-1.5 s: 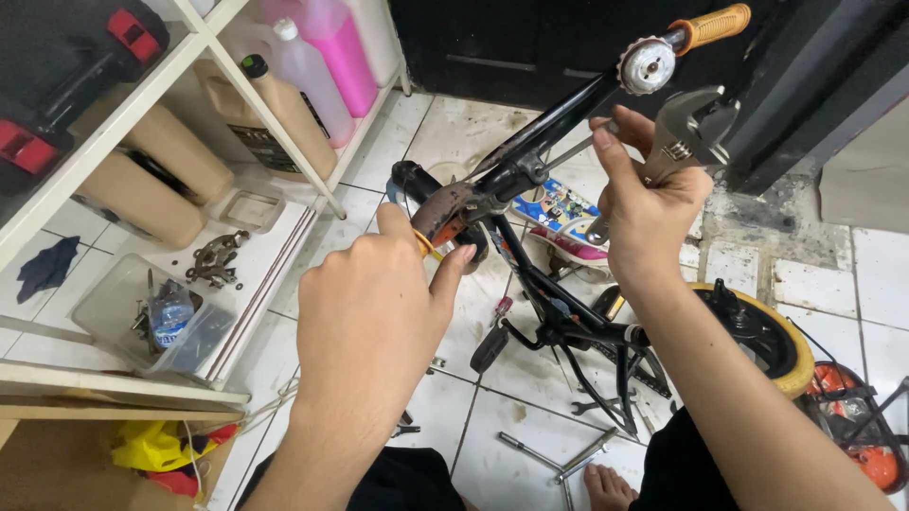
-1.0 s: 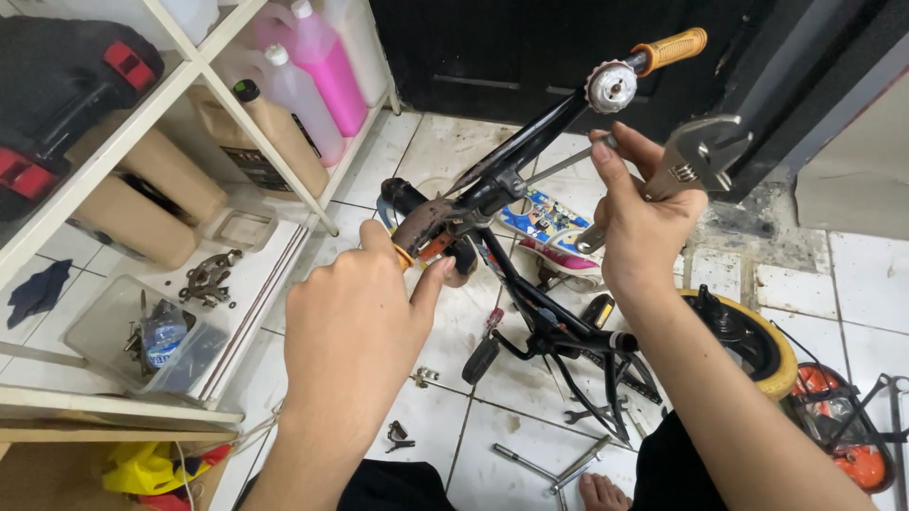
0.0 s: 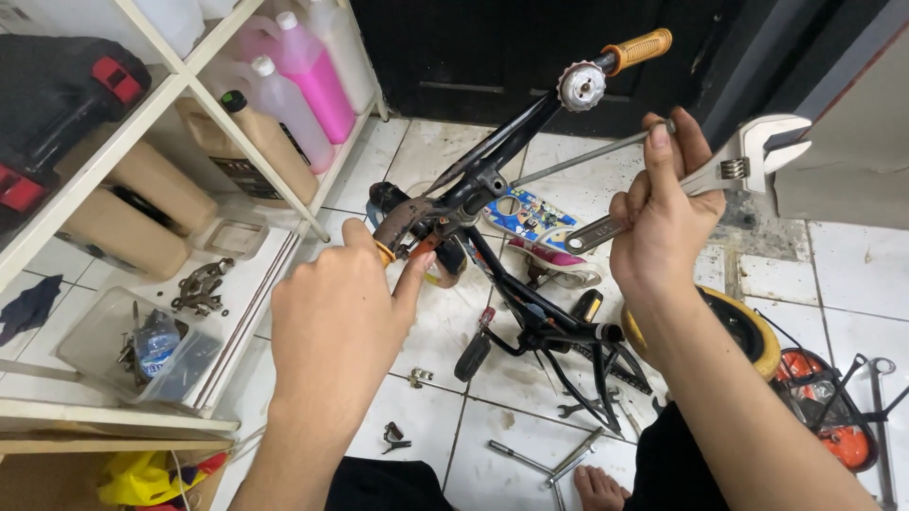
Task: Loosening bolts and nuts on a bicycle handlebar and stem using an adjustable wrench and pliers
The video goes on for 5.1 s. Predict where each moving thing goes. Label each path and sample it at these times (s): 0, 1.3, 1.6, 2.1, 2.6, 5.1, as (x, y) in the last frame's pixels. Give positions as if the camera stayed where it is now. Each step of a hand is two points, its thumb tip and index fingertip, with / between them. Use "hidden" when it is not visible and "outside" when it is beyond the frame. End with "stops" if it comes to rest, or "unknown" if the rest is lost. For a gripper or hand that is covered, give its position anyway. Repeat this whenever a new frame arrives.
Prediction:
silver adjustable wrench: (696, 182) (548, 313) (526, 365) (518, 385) (495, 406) (525, 363)
long steel stem bolt: (589, 155) (473, 336) (459, 354) (463, 358) (460, 360) (440, 400)
small black bicycle with orange-grip handlebar: (472, 196) (444, 228) (427, 241) (448, 253) (479, 259) (459, 216)
left hand: (419, 254)/(359, 272) (404, 305)/(354, 305) (401, 298)/(340, 287) (384, 294)/(325, 296) (354, 445)/(294, 455) (372, 293)/(337, 275)
right hand: (660, 134)/(677, 107) (515, 292)/(517, 277) (495, 347)/(500, 337) (503, 364)/(510, 362) (483, 382)/(492, 386) (508, 348)/(508, 361)

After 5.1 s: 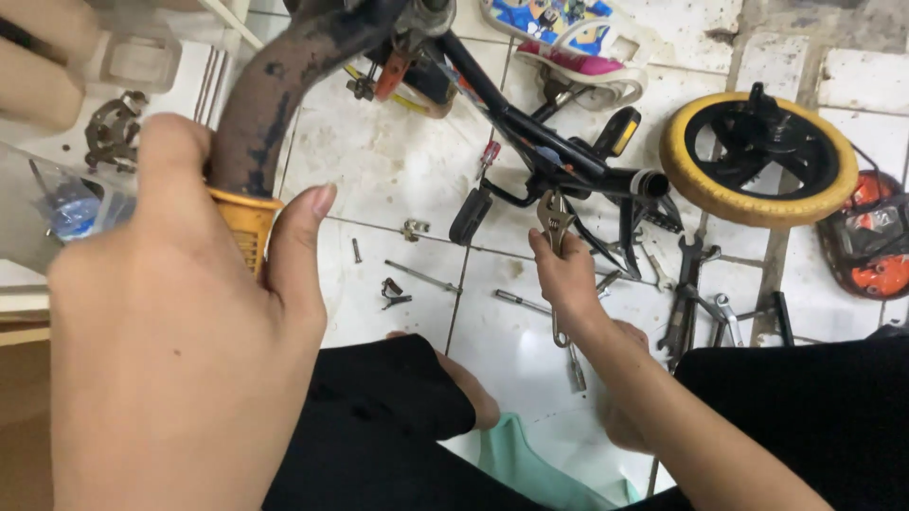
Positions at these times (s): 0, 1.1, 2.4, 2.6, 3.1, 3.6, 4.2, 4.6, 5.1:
silver adjustable wrench: (557, 255) (684, 142) (622, 122) (618, 110) (589, 66) (604, 104) (689, 160) (715, 209) (831, 111)
small black bicycle with orange-grip handlebar: (433, 28) outside outside outside (463, 13) (464, 2) (513, 26) (530, 24) (537, 16)
left hand: (281, 200)/(198, 174) (361, 386)/(410, 254) (408, 185)/(455, 190) (477, 222)/(511, 208) (701, 290)/(614, 207) (539, 138)/(481, 17) (528, 101)/(510, 3) (552, 108)/outside (599, 93)/(542, 0)
right hand: (535, 238)/(535, 251) (638, 89)/(622, 129) (584, 70)/(588, 169) (588, 52)/(585, 164) (614, 76)/(555, 144) (576, 134)/(554, 119) (711, 56)/(594, 118) (587, 258)/(623, 216) (687, 213)/(793, 102)

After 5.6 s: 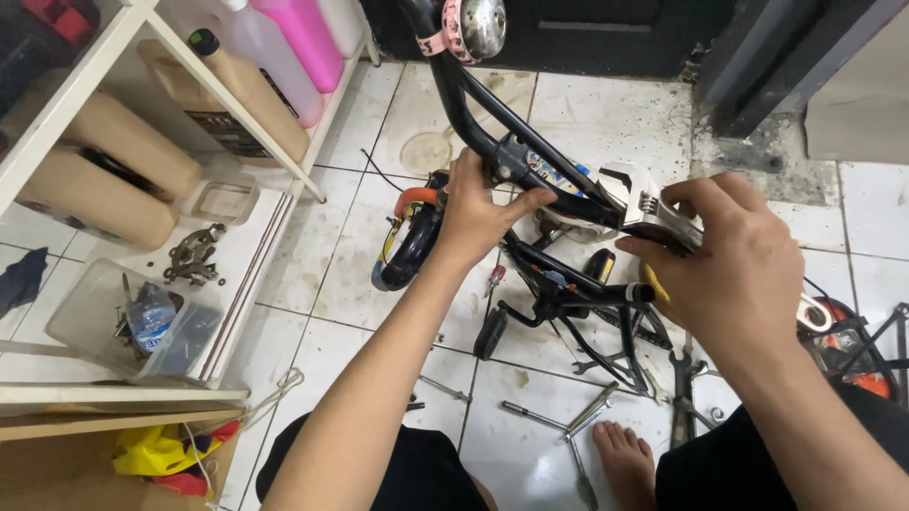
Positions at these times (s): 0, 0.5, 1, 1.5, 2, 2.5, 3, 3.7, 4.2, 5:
silver adjustable wrench: (689, 234) (549, 288) (517, 294) (515, 293) (502, 287) (499, 285) (500, 285) (497, 286) (492, 282) (493, 289)
small black bicycle with orange-grip handlebar: (517, 165) (512, 166) (510, 177) (506, 175) (500, 176) (503, 175) (505, 173) (501, 173) stops
left hand: (556, 199)/(509, 160) (546, 213)/(508, 157) (485, 202)/(492, 165) (472, 185)/(489, 161) (471, 182)/(489, 161) (476, 184)/(489, 164) (482, 183)/(489, 159) (470, 177)/(483, 161) (515, 253)/(484, 257) (507, 271)/(482, 266)
right hand: (631, 244)/(673, 206) (506, 301)/(528, 312) (511, 245)/(493, 264) (511, 245)/(497, 250) (504, 232)/(488, 249) (502, 232)/(488, 245) (502, 218)/(483, 250) (496, 223)/(475, 249) (486, 219)/(472, 246) (498, 227)/(477, 245)

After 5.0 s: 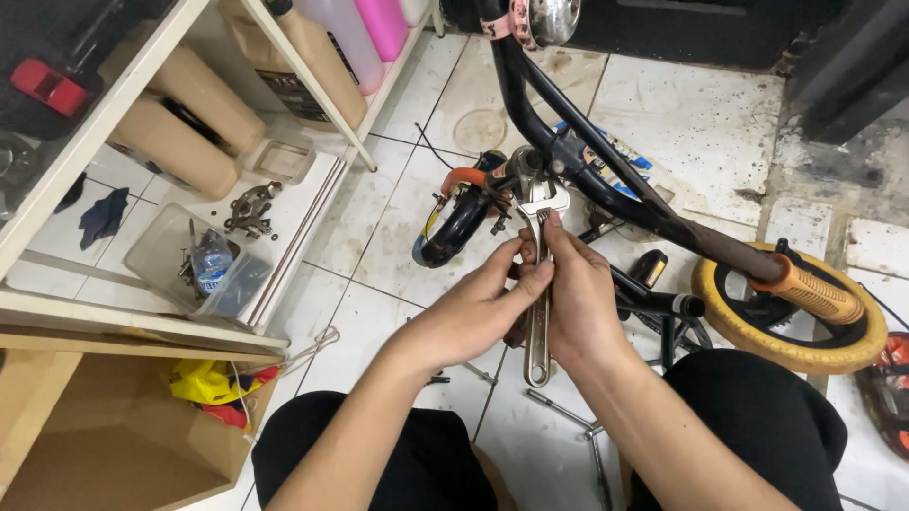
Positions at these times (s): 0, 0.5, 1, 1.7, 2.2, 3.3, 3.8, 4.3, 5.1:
silver adjustable wrench: (540, 277) (537, 275) (535, 273) (533, 272) (539, 263) (530, 264) (513, 256) (512, 259) (519, 270)
left hand: (562, 259)/(531, 252) (556, 209)/(540, 167) (565, 211)/(546, 166) (575, 291)/(515, 232) (554, 252)/(549, 241) (546, 246)/(549, 243) (530, 206)/(537, 245) (535, 214)/(534, 253) (542, 214)/(543, 257)
right hand: (553, 212)/(527, 230) (553, 209)/(525, 232) (549, 209)/(531, 234) (539, 201)/(521, 230) (573, 196)/(538, 226) (667, 200)/(714, 247) (662, 200)/(709, 252) (663, 198)/(711, 244) (667, 204)/(722, 261)

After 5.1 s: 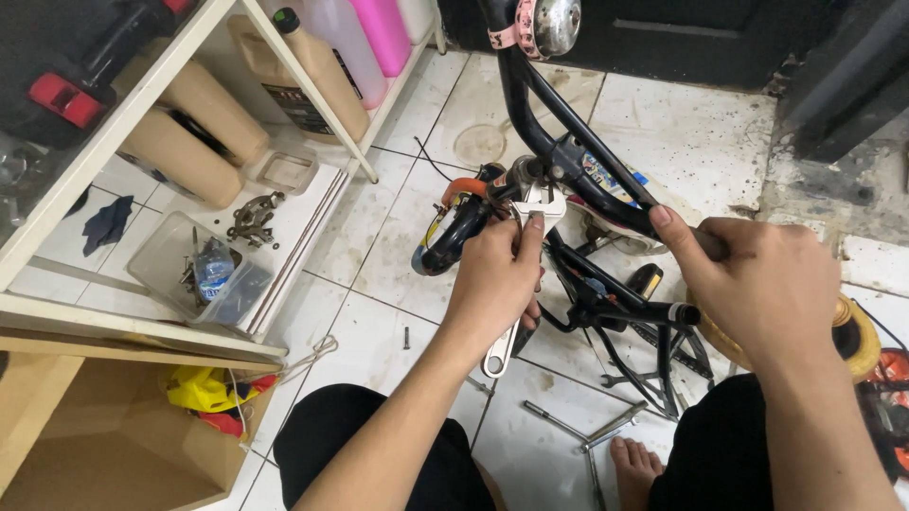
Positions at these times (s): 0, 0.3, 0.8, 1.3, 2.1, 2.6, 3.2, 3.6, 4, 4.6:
silver adjustable wrench: (518, 277) (520, 268) (518, 269) (521, 271) (508, 263) (506, 259) (506, 259) (489, 247) (475, 214) (483, 243)
left hand: (541, 223)/(542, 265) (539, 212)/(540, 258) (541, 211)/(539, 261) (546, 216)/(545, 253) (541, 211)/(535, 259) (540, 216)/(531, 258) (540, 231)/(522, 267) (528, 226)/(494, 262) (521, 215)/(485, 229) (508, 214)/(494, 263)
right hand: (662, 216)/(715, 272) (657, 215)/(707, 265) (656, 211)/(701, 262) (659, 211)/(701, 254) (658, 208)/(699, 253) (661, 211)/(704, 248) (667, 208)/(707, 246) (674, 216)/(716, 252) stops

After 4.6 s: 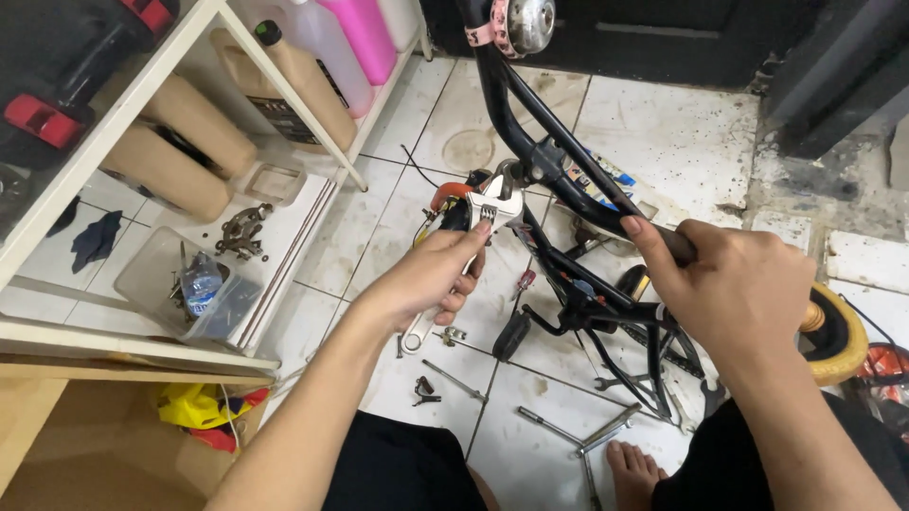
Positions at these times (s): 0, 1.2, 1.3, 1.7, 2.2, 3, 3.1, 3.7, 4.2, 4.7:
silver adjustable wrench: (462, 258) (495, 282) (498, 284) (528, 282) (529, 283) (530, 274) (529, 274) (511, 274) (488, 268) (445, 242)
left hand: (485, 229)/(473, 277) (511, 239)/(513, 291) (512, 239)/(516, 291) (533, 238)/(545, 286) (532, 230)/(543, 277) (532, 229)/(543, 271) (533, 227)/(542, 271) (527, 230)/(525, 274) (513, 227)/(502, 274) (494, 214)/(455, 248)

